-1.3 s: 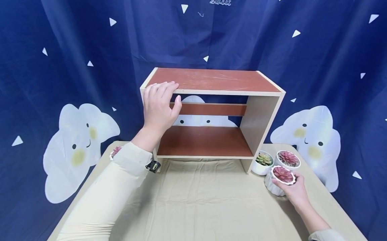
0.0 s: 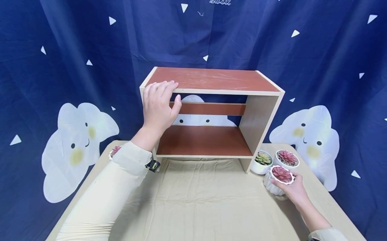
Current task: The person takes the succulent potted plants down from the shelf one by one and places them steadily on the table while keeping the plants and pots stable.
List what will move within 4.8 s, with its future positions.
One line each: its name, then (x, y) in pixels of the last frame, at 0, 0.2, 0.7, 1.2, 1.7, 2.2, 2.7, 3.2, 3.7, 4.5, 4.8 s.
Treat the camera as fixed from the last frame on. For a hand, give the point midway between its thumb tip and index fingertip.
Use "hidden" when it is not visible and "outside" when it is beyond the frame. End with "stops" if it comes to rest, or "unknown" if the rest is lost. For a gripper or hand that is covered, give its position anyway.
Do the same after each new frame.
right hand: (283, 178) (283, 178) (283, 178) (282, 178) (282, 178) (288, 174) (291, 172) (290, 167) (286, 161) (282, 146) (281, 141)

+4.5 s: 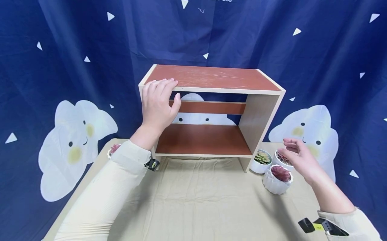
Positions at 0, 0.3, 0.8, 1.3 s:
right hand: (282, 145) (281, 140) (276, 131) unknown

